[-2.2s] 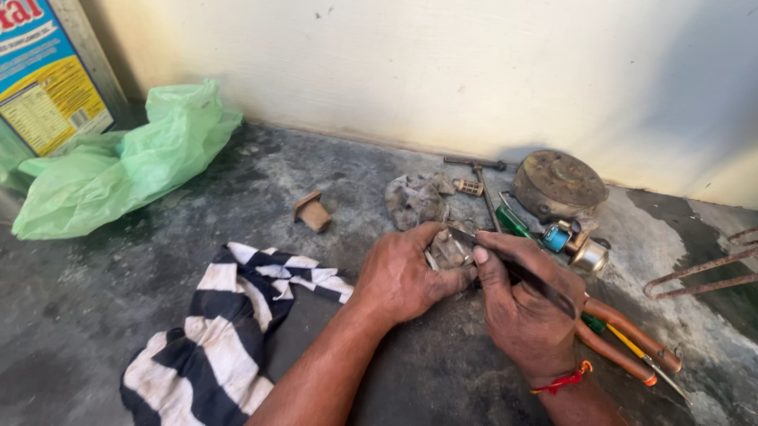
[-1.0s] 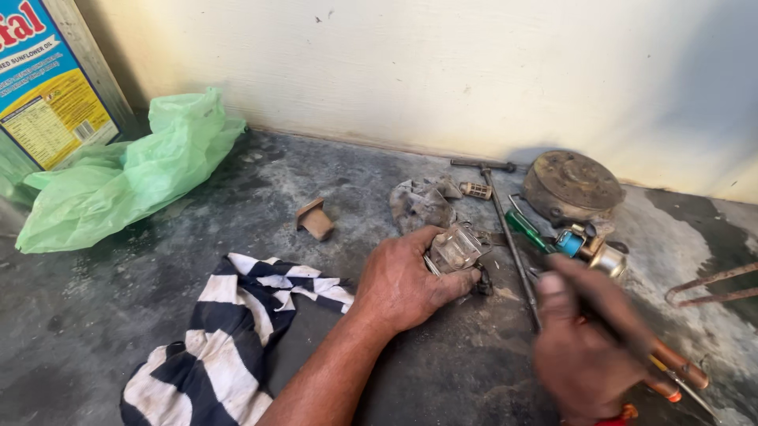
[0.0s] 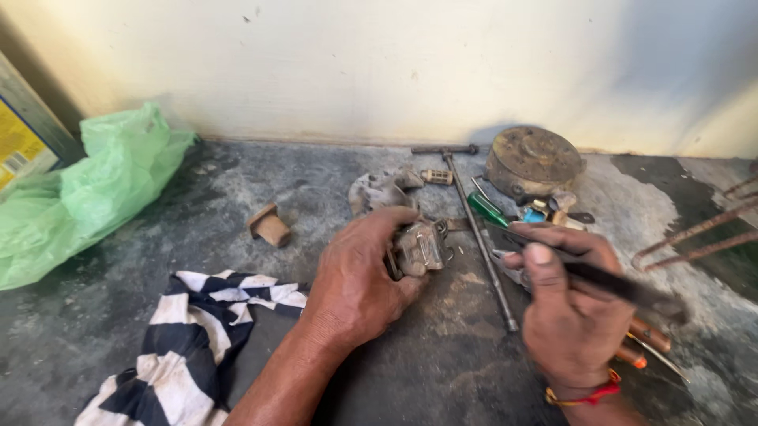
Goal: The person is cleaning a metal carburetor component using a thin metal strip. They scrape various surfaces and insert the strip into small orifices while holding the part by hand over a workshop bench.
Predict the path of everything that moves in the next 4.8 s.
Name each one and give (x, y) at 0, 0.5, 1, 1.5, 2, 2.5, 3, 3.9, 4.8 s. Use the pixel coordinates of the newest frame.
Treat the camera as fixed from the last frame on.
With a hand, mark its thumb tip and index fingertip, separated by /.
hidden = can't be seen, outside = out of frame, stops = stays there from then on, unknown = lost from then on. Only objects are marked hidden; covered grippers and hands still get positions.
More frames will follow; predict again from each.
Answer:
metal carburetor component: (416, 250) (415, 250) (428, 236) (425, 233) (401, 227) (416, 234) (419, 235) (416, 234) (422, 228)
thin flat metal strip: (590, 275) (515, 257) (495, 266) (490, 258) (476, 259) (542, 228) (513, 224) (511, 220) (525, 212)
left hand: (421, 278)/(410, 217) (400, 278)/(419, 214) (423, 268)/(392, 178) (463, 283)/(396, 169) (435, 270)/(374, 168) (435, 283)/(410, 192) (436, 286)/(413, 194) (439, 280)/(404, 192) (436, 284)/(403, 193)
right hand: (541, 246)/(543, 235) (493, 251)/(483, 252) (475, 262)/(470, 248) (462, 262)/(457, 254) (442, 285)/(444, 280) (478, 247)/(482, 230) (458, 249)/(458, 237) (457, 251)/(455, 240) (464, 243)/(462, 234)

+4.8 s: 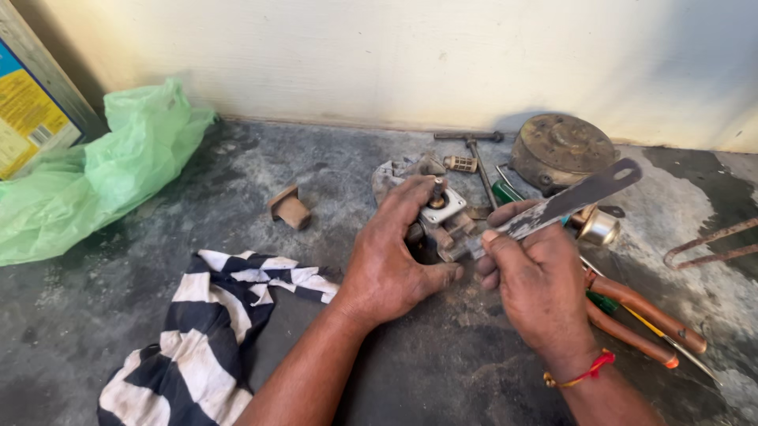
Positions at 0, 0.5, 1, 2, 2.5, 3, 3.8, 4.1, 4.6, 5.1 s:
thin flat metal strip: (555, 208) (552, 206) (553, 212) (553, 211) (545, 216) (538, 215) (585, 229) (571, 236) (588, 234) (565, 256)
right hand: (490, 239)/(487, 229) (486, 238)/(485, 230) (490, 238)/(491, 230) (487, 242)/(480, 237) (484, 240)/(485, 229) (480, 241)/(477, 231) (524, 231)/(513, 220) (505, 240)/(502, 225) (516, 236)/(516, 224) (490, 253)/(500, 240)

